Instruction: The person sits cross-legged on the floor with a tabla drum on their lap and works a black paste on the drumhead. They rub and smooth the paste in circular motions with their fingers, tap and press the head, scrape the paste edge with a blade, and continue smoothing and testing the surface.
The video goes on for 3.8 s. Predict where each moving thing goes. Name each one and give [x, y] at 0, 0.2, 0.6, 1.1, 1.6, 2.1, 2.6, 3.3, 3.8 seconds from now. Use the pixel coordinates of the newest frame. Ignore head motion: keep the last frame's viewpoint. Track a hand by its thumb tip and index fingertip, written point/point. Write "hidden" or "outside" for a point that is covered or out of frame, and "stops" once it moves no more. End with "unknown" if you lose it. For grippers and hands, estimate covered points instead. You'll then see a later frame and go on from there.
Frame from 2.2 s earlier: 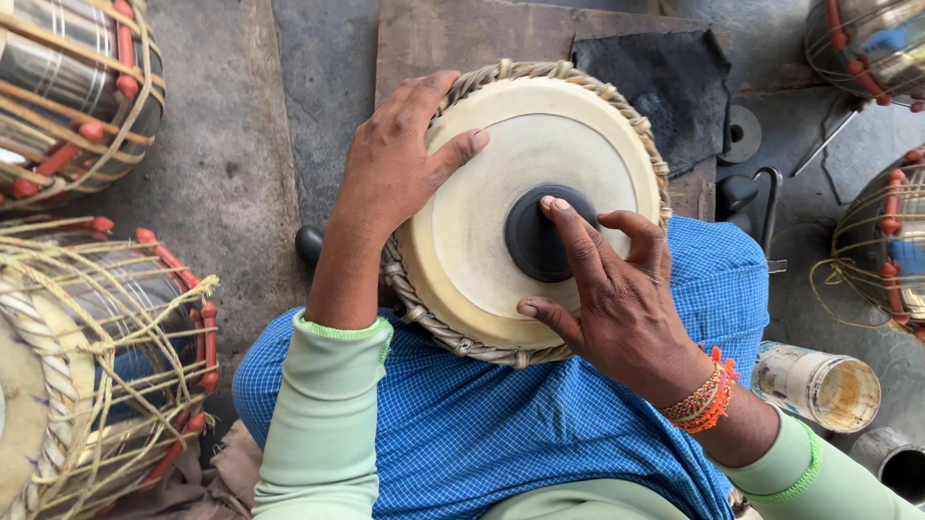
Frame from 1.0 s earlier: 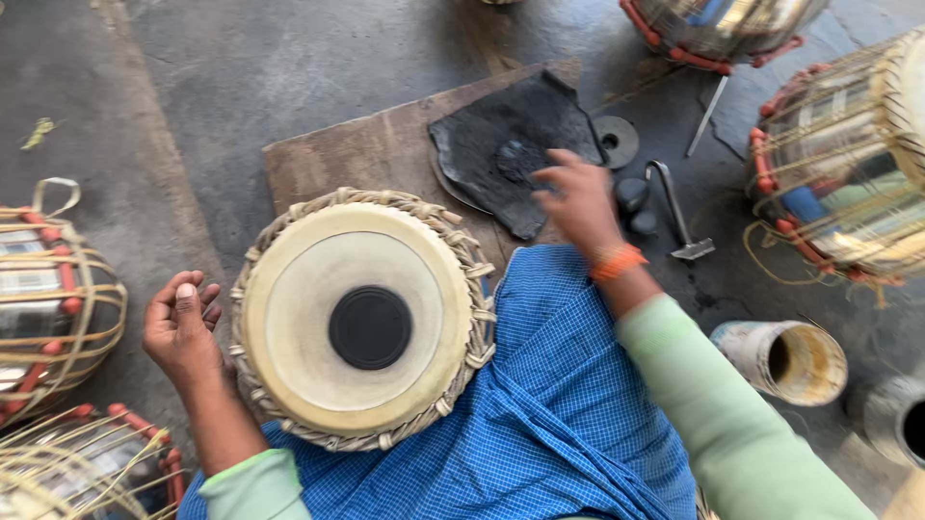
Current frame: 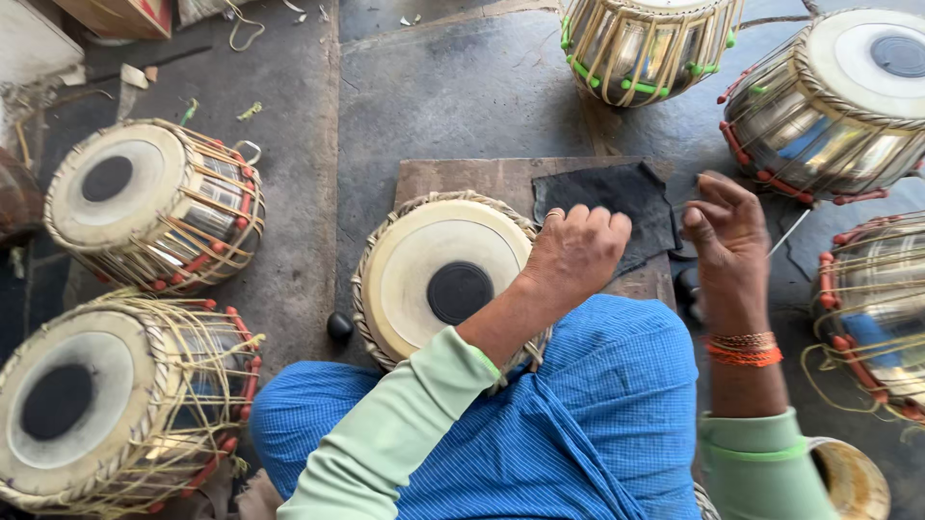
thin curved metal blade: hidden [634, 233] [630, 231] [626, 240] [618, 244] [622, 238] [648, 259] [587, 263] [653, 260]
left hand: [613, 237]/[608, 238] [619, 241]/[613, 244] [619, 246]/[613, 222] [605, 242]/[623, 214] [600, 240]/[620, 217] [607, 241]/[614, 220] [631, 260]/[628, 257] [632, 250]/[626, 240] [630, 278]/[629, 270]
right hand: [689, 210]/[708, 175] [674, 229]/[667, 205] [690, 235]/[684, 213] [684, 237]/[673, 207] [678, 250]/[665, 217] [673, 243]/[702, 207] [712, 237]/[701, 229] [679, 241]/[655, 235] [684, 252]/[666, 242]

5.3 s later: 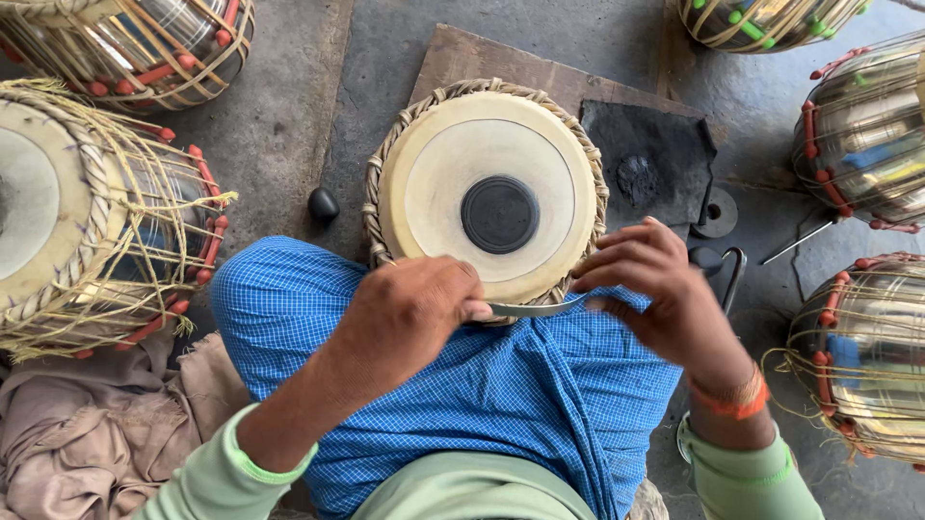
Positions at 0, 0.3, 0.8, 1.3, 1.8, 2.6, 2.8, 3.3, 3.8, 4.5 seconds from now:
thin curved metal blade: [529, 309] [529, 341] [527, 201] [525, 206] [514, 237] [637, 187] [671, 205] [688, 211] [643, 220] [574, 217]
left hand: [495, 308]/[474, 302] [483, 328]/[465, 327] [440, 216]/[434, 207] [436, 223]/[467, 194] [424, 242]/[460, 218] [547, 283]/[549, 271] [584, 290]/[584, 282] [609, 293]/[610, 285] [589, 299]/[585, 295] [533, 302]/[531, 293]
right hand: [575, 318]/[576, 291] [568, 340]/[560, 327] [585, 244]/[583, 219] [570, 266]/[563, 232] [565, 291]/[560, 260] [616, 281]/[612, 263] [618, 283]/[614, 277] [641, 270]/[639, 266] [691, 214]/[694, 212] [636, 178]/[637, 172]

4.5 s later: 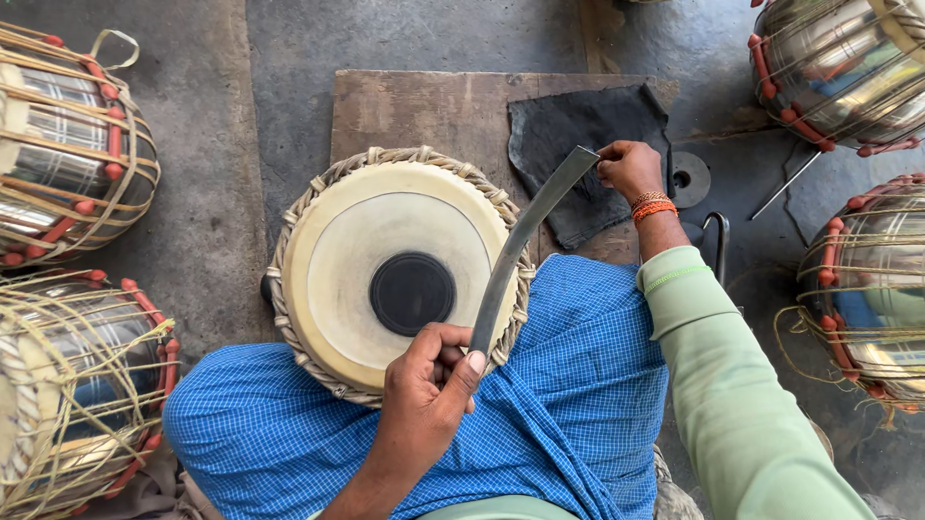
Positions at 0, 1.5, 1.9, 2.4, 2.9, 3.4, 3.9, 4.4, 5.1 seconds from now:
tabla drum with cream head and blue shell: [400, 272] [400, 272] [422, 252] [434, 251] [446, 240] [448, 254] [445, 258] [437, 255] [440, 250]
thin curved metal blade: [517, 238] [581, 165] stops
black rubber sheet for paste: [585, 156] [546, 160] stops
left hand: [482, 356]/[481, 342] [388, 323]/[386, 296] [355, 201]/[319, 154] [368, 203]/[332, 166] [368, 226]/[309, 203] [407, 200]/[377, 133] [402, 210]/[364, 150] [390, 195]/[366, 133] [388, 198]/[344, 140]
right hand: [591, 159]/[591, 151] [596, 147]/[610, 146] [444, 349]/[431, 258] [421, 397]/[422, 288] [481, 301]/[488, 236] [452, 366]/[440, 266] [425, 325]/[425, 238] [418, 346]/[411, 252] [433, 371]/[436, 268]

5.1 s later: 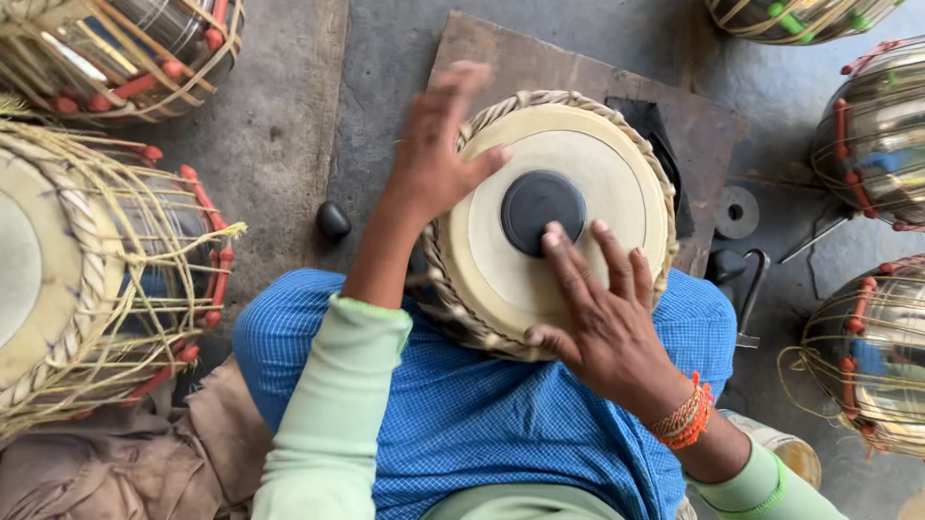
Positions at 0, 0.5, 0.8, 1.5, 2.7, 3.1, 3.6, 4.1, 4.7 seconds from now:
left hand: [511, 155]/[480, 83] [508, 155]/[491, 98] [493, 156]/[446, 106] [500, 154]/[480, 101] [500, 158]/[460, 76] [499, 170]/[480, 94] [498, 173]/[459, 93] [503, 190]/[477, 102] [494, 178]/[461, 108]
right hand: [527, 337]/[554, 237] [502, 335]/[542, 231] [518, 290]/[555, 196] [493, 338]/[517, 242] [547, 372]/[563, 274] [535, 321]/[569, 228] [584, 304]/[606, 233] [547, 313]/[596, 226] [531, 317]/[572, 248]

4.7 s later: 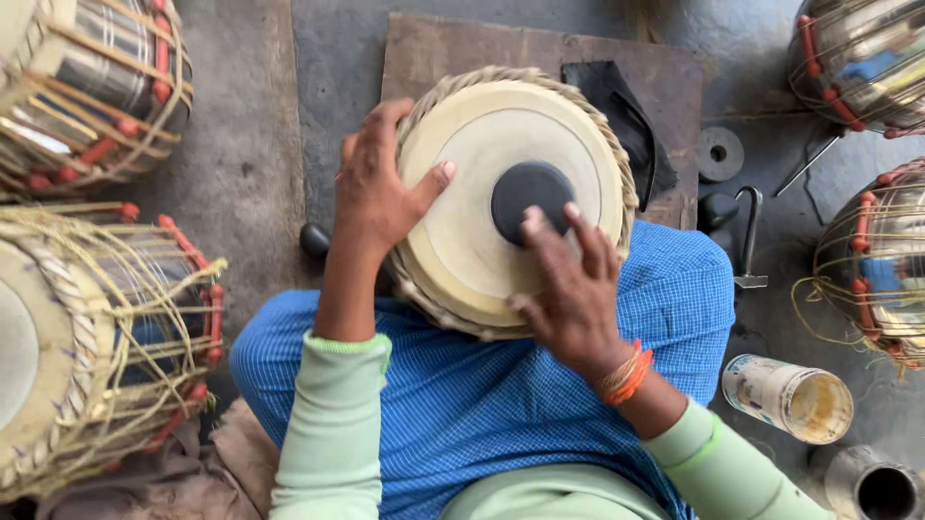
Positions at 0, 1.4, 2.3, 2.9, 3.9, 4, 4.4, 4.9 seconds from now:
left hand: [452, 169]/[407, 108] [452, 152]/[422, 88] [446, 143]/[393, 79] [438, 153]/[393, 132] [431, 161]/[378, 128] [438, 147]/[382, 94] [437, 162]/[401, 114] [442, 147]/[372, 83]
right hand: [511, 298]/[537, 223] [500, 308]/[498, 206] [499, 299]/[510, 207] [455, 297]/[467, 203] [506, 279]/[520, 192] [508, 318]/[519, 232] [505, 302]/[523, 214] [538, 317]/[531, 242]

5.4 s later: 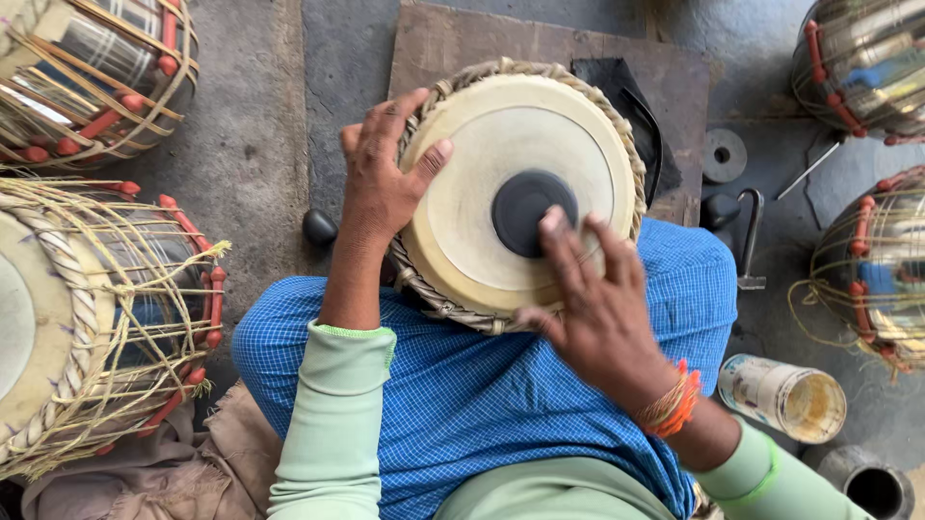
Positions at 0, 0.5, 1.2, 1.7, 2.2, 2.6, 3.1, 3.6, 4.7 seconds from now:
tabla drum with cream head and blue shell: [517, 195] [518, 193] [513, 193] [511, 190] [506, 179] [484, 192] [490, 198] [505, 217] [461, 182]
left hand: [453, 144]/[421, 94] [459, 145]/[413, 72] [429, 172]/[381, 122] [440, 151]/[402, 94] [468, 79]/[445, 37] [426, 97]/[401, 66] [427, 110]/[402, 84] [386, 124]/[409, 112] [385, 119]/[352, 93]
right hand: [508, 316]/[544, 220] [507, 310]/[530, 219] [477, 305]/[506, 204] [512, 218]/[547, 145] [611, 233]/[638, 162] [545, 290]/[558, 208] [575, 256]/[574, 192] [446, 204]/[412, 133] [751, 366]/[763, 376]

